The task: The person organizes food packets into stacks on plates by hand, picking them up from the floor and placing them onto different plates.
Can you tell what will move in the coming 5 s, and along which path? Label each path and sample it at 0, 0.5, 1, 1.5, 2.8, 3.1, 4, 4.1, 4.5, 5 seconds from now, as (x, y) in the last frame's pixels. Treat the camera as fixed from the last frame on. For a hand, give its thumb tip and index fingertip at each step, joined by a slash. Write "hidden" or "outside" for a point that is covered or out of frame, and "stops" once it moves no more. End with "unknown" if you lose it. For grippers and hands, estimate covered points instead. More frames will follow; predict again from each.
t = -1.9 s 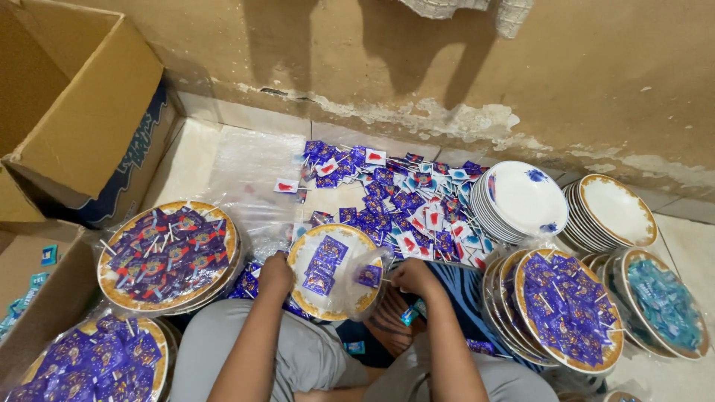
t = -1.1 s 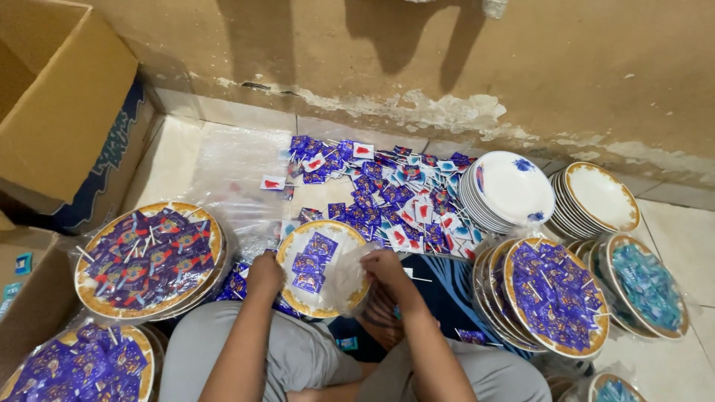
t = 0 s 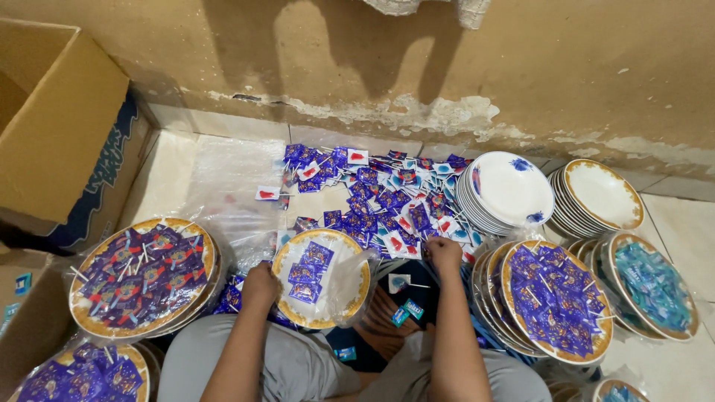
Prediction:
purple lollipop packet: (430, 234) (360, 286) hidden hidden hidden hidden hidden hidden hidden hidden
purple lollipop packet: hidden hidden hidden (429, 235) (345, 283) (333, 283) hidden hidden hidden hidden
right hand: (428, 243)/(427, 241) (387, 289)/(386, 289) (347, 293)/(344, 293) (429, 245)/(425, 239) (376, 282)/(376, 284) (367, 280)/(367, 284) (414, 243)/(413, 241) (433, 244)/(429, 236) (436, 236)/(426, 225) (444, 247)/(442, 247)

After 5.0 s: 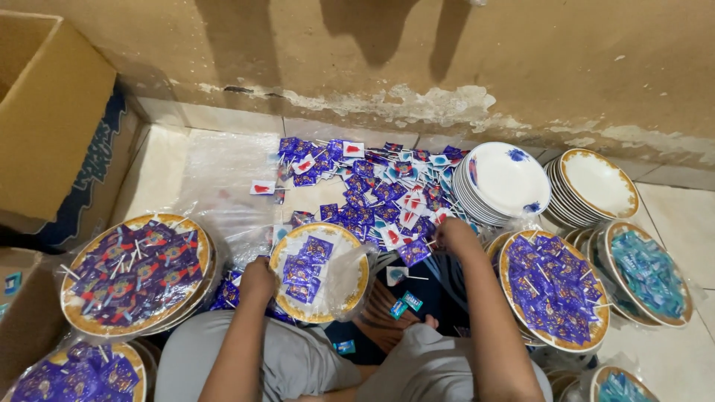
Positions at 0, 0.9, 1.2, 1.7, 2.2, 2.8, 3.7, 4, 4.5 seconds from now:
purple lollipop packet: (413, 252) (325, 267) hidden hidden hidden hidden hidden hidden hidden
purple lollipop packet: hidden hidden hidden hidden (402, 232) (380, 269) (315, 286) hidden hidden
right hand: (440, 241)/(438, 241) (350, 272)/(353, 271) (342, 276)/(347, 280) (411, 244)/(410, 227) (409, 231)/(406, 229) (410, 268)/(410, 268) (345, 285)/(345, 283) (340, 295)/(342, 294) (416, 240)/(413, 236)

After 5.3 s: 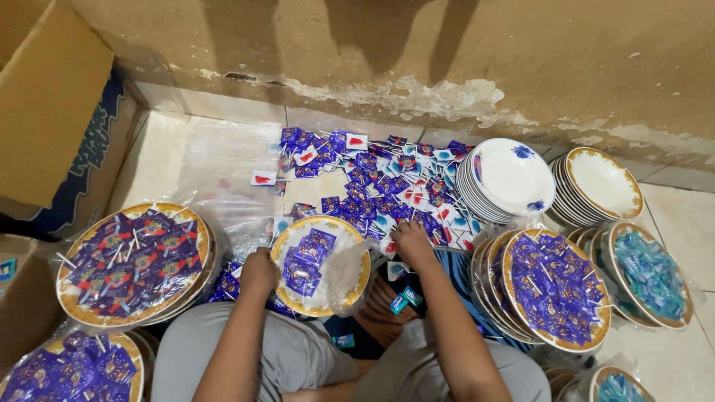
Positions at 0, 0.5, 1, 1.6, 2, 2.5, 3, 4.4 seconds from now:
purple lollipop packet: hidden (402, 254) (405, 252) (324, 265) hidden hidden hidden hidden
right hand: (397, 243)/(393, 239) (416, 244)/(413, 241) (428, 263)/(428, 259) (347, 270)/(353, 268) (347, 278)/(346, 275) (396, 249)/(391, 244) (394, 243)/(396, 241) (352, 263)/(351, 260)

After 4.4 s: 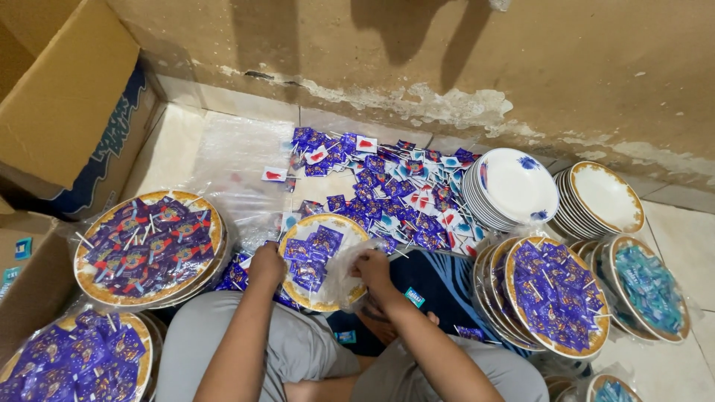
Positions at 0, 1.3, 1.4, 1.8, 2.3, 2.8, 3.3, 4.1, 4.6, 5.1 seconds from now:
purple lollipop packet: hidden (422, 240) (422, 240) (403, 260) (354, 287) hidden hidden hidden hidden hidden
purple lollipop packet: hidden hidden hidden hidden hidden hidden hidden (416, 252) (357, 275) (328, 286)
right hand: (357, 260)/(356, 257) (424, 244)/(432, 236) (423, 245)/(431, 239) (413, 265)/(412, 256) (352, 287)/(350, 280) (346, 286)/(350, 283) (422, 258)/(425, 262) (420, 246)/(422, 239) (355, 270)/(359, 267) (345, 283)/(345, 278)

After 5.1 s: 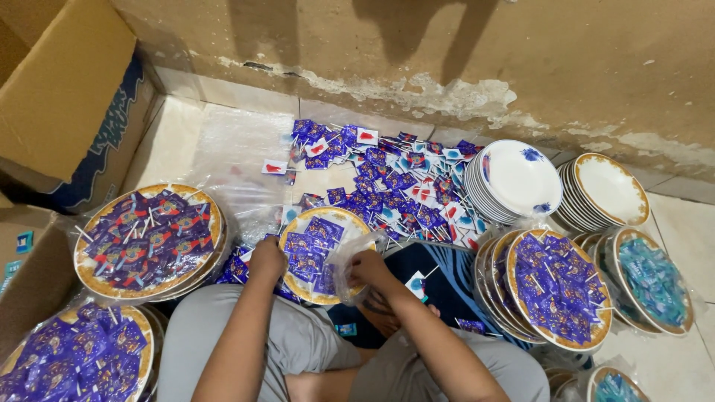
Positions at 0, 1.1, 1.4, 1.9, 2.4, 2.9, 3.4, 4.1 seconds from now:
right hand: (346, 277)/(346, 272) (396, 241)/(397, 241) (398, 231)/(396, 229) (427, 242)/(422, 241) (416, 251)/(419, 242) (420, 239)/(419, 235) (397, 209)/(390, 188) (399, 225)/(393, 217)

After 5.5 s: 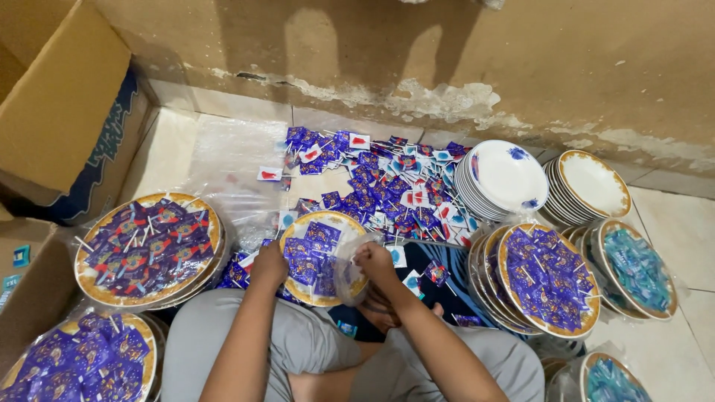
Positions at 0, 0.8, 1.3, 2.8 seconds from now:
purple lollipop packet: hidden hidden (391, 211) (356, 259)
right hand: (359, 259)/(358, 256) (381, 210)/(376, 201) (396, 216)/(395, 210) (358, 254)/(363, 247)

